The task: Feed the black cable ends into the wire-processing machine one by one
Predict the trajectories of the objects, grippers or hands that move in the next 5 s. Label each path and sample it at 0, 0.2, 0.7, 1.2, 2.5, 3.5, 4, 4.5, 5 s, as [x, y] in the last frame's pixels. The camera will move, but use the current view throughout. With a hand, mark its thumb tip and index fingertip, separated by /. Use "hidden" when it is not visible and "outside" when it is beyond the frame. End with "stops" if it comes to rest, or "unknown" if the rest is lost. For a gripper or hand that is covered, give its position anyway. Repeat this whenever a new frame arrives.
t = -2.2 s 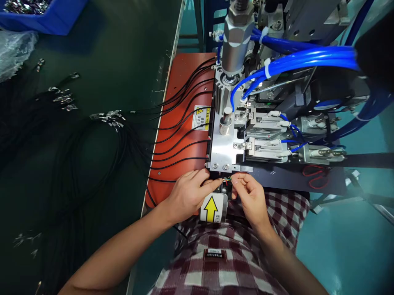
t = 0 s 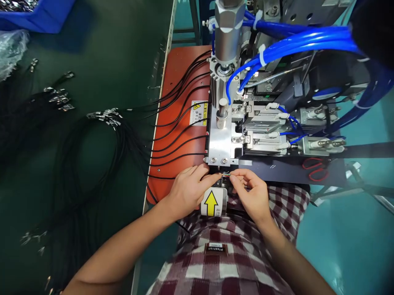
left hand: [214, 182]/[219, 174] [214, 182]/[219, 174] [212, 182]/[220, 175] [214, 182]/[219, 176] [212, 181]/[219, 175] [213, 182]/[219, 174] [225, 182]/[225, 178] [230, 179]/[224, 181] [219, 179]/[221, 180]
right hand: [231, 177]/[231, 176] [229, 175]/[229, 177] [229, 176]/[229, 179] [232, 177]/[233, 177] [231, 180]/[232, 178] [235, 186]/[230, 180] [242, 184]/[231, 180] [239, 179]/[236, 177] [232, 176]/[231, 177]

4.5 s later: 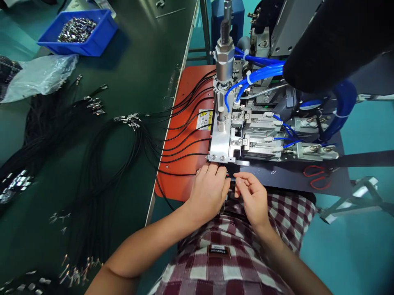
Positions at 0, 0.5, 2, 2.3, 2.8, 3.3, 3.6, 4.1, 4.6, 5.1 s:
left hand: [228, 177]/[223, 179] [219, 177]/[220, 179] stops

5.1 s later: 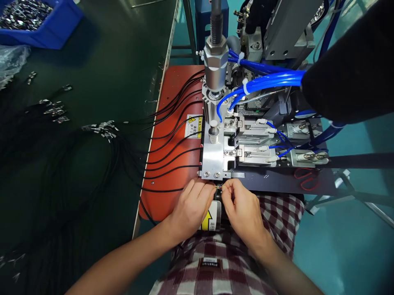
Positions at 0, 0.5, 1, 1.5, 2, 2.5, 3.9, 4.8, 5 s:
right hand: [225, 186]/[224, 190] [222, 193]/[220, 191] [225, 191]/[223, 192] [229, 187]/[228, 188] [224, 189]/[223, 191] [225, 188]/[224, 192] [223, 183]/[222, 188] stops

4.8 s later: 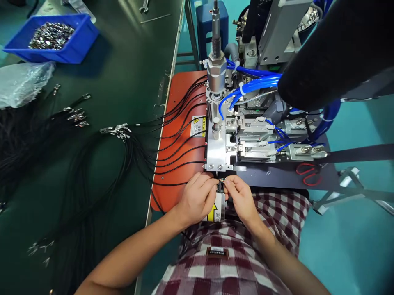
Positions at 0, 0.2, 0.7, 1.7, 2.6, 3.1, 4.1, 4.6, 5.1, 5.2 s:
black cable: [158, 184] [159, 183] [158, 184] [159, 184] [158, 181] [159, 181] [159, 180] [157, 164] [160, 169] [160, 169]
black cable: [155, 198] [155, 198] [155, 198] [155, 198] [155, 198] [155, 198] [155, 198] [155, 198] [146, 195] [145, 190]
left hand: [214, 187]/[221, 184] [214, 188]/[221, 182] [215, 188]/[222, 182] [216, 191]/[224, 182] [193, 196]/[198, 179] [193, 195]/[198, 179] [193, 195]/[198, 178] [193, 167]/[202, 157] [184, 227]/[190, 221] [188, 212]/[195, 205]
right hand: [225, 179]/[226, 186] [226, 179]/[226, 185] [227, 177]/[226, 183] [226, 176]/[225, 182] [226, 178]/[225, 182] [229, 179]/[229, 182] [243, 189]/[242, 194] [250, 194]/[248, 199] [252, 204]/[249, 204] [241, 210]/[239, 203]

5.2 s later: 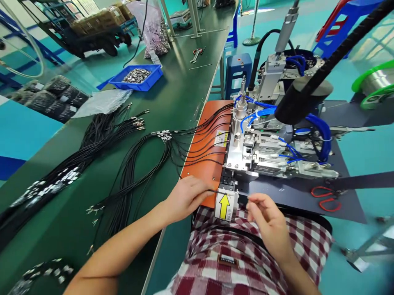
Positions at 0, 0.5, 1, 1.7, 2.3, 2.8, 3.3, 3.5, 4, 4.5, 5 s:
black cable: [180, 175] [191, 176] [192, 173] [192, 173] [192, 173] [192, 173] [192, 174] [191, 174] [189, 179] stops
left hand: [209, 194]/[215, 192] [237, 196]/[241, 197] [236, 192]/[241, 198] [235, 191]/[240, 196] [236, 189]/[237, 191] [237, 190]/[235, 193] [237, 189]/[234, 193] [238, 189]/[235, 194] [235, 191]/[238, 194] [227, 182]/[231, 184] [226, 183]/[233, 182]
right hand: [251, 203]/[250, 200] [245, 194]/[243, 195] [245, 190]/[244, 193] [241, 190]/[242, 192] [235, 193]/[236, 197] [239, 192]/[239, 193] [237, 192]/[238, 196] [237, 191]/[237, 191] [239, 191]/[241, 197] [240, 183]/[241, 188] [238, 181]/[240, 185]

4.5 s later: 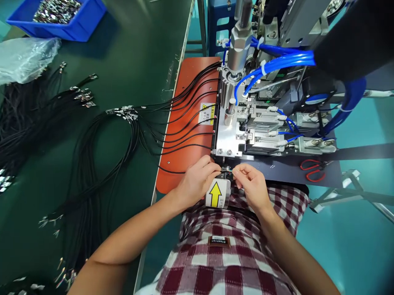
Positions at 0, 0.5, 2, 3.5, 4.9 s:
right hand: [233, 170]/[235, 175] [231, 167]/[232, 171] [232, 166]/[232, 170] [230, 166]/[229, 167] [231, 164]/[231, 171]

